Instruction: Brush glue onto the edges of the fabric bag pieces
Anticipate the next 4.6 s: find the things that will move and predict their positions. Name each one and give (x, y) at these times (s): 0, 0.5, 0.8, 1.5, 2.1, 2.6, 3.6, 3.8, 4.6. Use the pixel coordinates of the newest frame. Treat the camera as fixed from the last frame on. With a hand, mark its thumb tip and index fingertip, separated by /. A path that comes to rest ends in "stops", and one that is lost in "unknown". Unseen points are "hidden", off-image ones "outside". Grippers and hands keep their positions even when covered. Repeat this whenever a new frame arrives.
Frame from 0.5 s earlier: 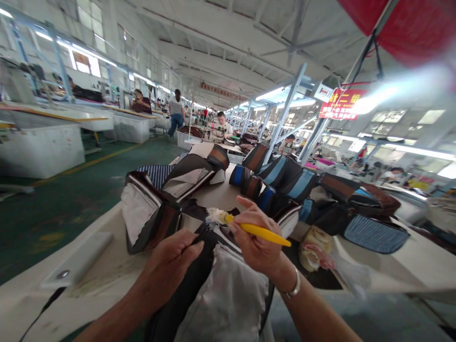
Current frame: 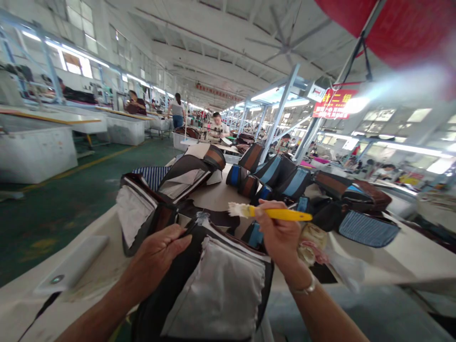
yellow-handled glue brush: (269, 214) (285, 262) (277, 260) (287, 242) (278, 237) (279, 251) (301, 246) (287, 246) (301, 261)
black bag piece with blue and brown ends: (210, 285) (217, 232) (211, 226) (197, 234) (198, 240) (196, 239) (202, 241) (203, 245) (209, 257)
left hand: (193, 234)/(191, 240) (220, 184)/(220, 182) (255, 248)/(249, 242) (238, 270)/(246, 264) (240, 278)/(246, 269) (234, 272)/(243, 264) (225, 250)/(228, 234) (227, 245)/(227, 230) (209, 229)/(205, 210)
right hand: (260, 213)/(262, 212) (292, 254)/(290, 260) (283, 251)/(281, 259) (278, 241)/(279, 244) (263, 239)/(264, 244) (268, 252)/(272, 260) (282, 245)/(282, 248) (277, 250)/(278, 253) (317, 237)/(311, 243)

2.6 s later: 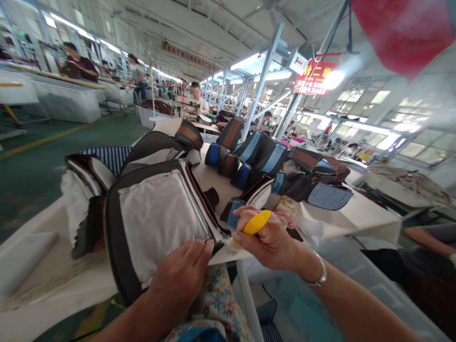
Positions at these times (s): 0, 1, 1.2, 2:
yellow-handled glue brush: (249, 229) (270, 223) (254, 225) (268, 238)
black bag piece with blue and brown ends: (160, 226) (162, 230) (161, 234) (165, 248)
left hand: (206, 254)/(216, 244) (190, 235)/(196, 217) (192, 230)/(194, 214) (161, 217)/(160, 193)
right hand: (238, 231)/(241, 239) (250, 224)/(249, 227) (243, 231)/(244, 233) (285, 213)/(279, 218)

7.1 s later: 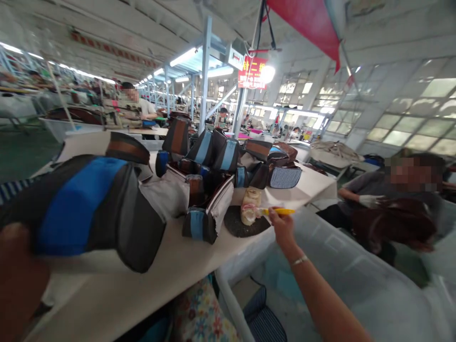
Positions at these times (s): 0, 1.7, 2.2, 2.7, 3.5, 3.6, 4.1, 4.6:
yellow-handled glue brush: (276, 212) (276, 204) (169, 183) (160, 200) (183, 180) (175, 180) (144, 227) (154, 226)
black bag piece with blue and brown ends: hidden (64, 324) (102, 305) (94, 312) (116, 296) (113, 293) (112, 288) (117, 285)
right hand: (270, 209)/(269, 210) (266, 207)/(268, 202) (160, 177)/(165, 185) (139, 206)/(140, 209) (168, 183)/(170, 194) (157, 184)/(162, 199) (129, 233)/(136, 238) (133, 239)/(136, 246)

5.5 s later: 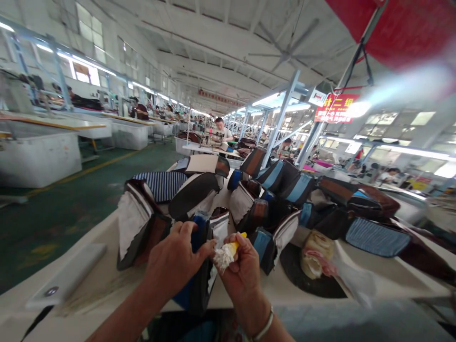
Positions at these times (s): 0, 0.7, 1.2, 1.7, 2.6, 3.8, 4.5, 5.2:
yellow-handled glue brush: (231, 249) (241, 214) (247, 220) (268, 235) (301, 259) (257, 226) (240, 229) (263, 237)
black bag piece with blue and brown ends: (203, 258) (209, 273) (210, 279) (208, 263) (233, 247) (224, 253) (220, 251) (224, 254)
left hand: (207, 239)/(196, 229) (201, 236)/(199, 245) (200, 238)/(195, 247) (195, 224)/(200, 227) (238, 276)/(231, 260) (235, 273)/(240, 264) (233, 274)/(238, 266) (232, 258)/(237, 252)
right hand: (239, 234)/(235, 243) (235, 212)/(235, 214) (236, 217)/(234, 220) unknown

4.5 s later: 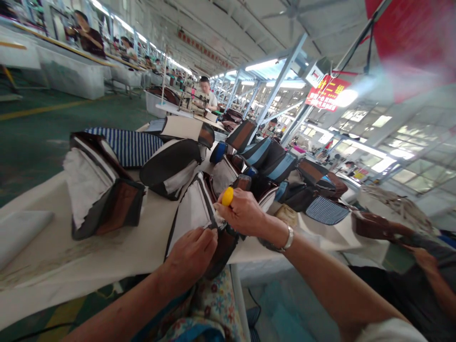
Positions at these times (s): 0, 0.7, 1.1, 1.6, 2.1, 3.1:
yellow-handled glue brush: (225, 202) (251, 211) (226, 193) (254, 208) (228, 213) (218, 209)
black bag piece with blue and brown ends: (199, 223) (205, 226) (203, 229) (199, 229) (195, 232) (180, 224)
left hand: (212, 244)/(218, 237) (213, 230)/(219, 225) (210, 231)/(216, 225) (208, 227)/(212, 222) (200, 228)/(205, 225) (167, 225)/(169, 216)
right hand: (218, 205)/(222, 208) (240, 213)/(245, 220) (213, 197)/(217, 203) (237, 212)/(239, 216) (225, 214)/(225, 218) (226, 199)/(222, 203)

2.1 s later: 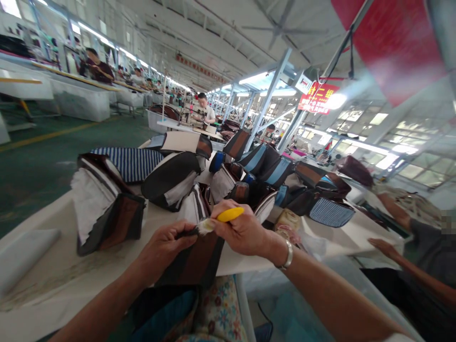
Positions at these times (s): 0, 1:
black bag piece with blue and brown ends: (194, 239) (181, 233)
left hand: (198, 236)/(203, 232) (167, 235)/(170, 225)
right hand: (218, 220)/(219, 223) (222, 205)/(218, 210)

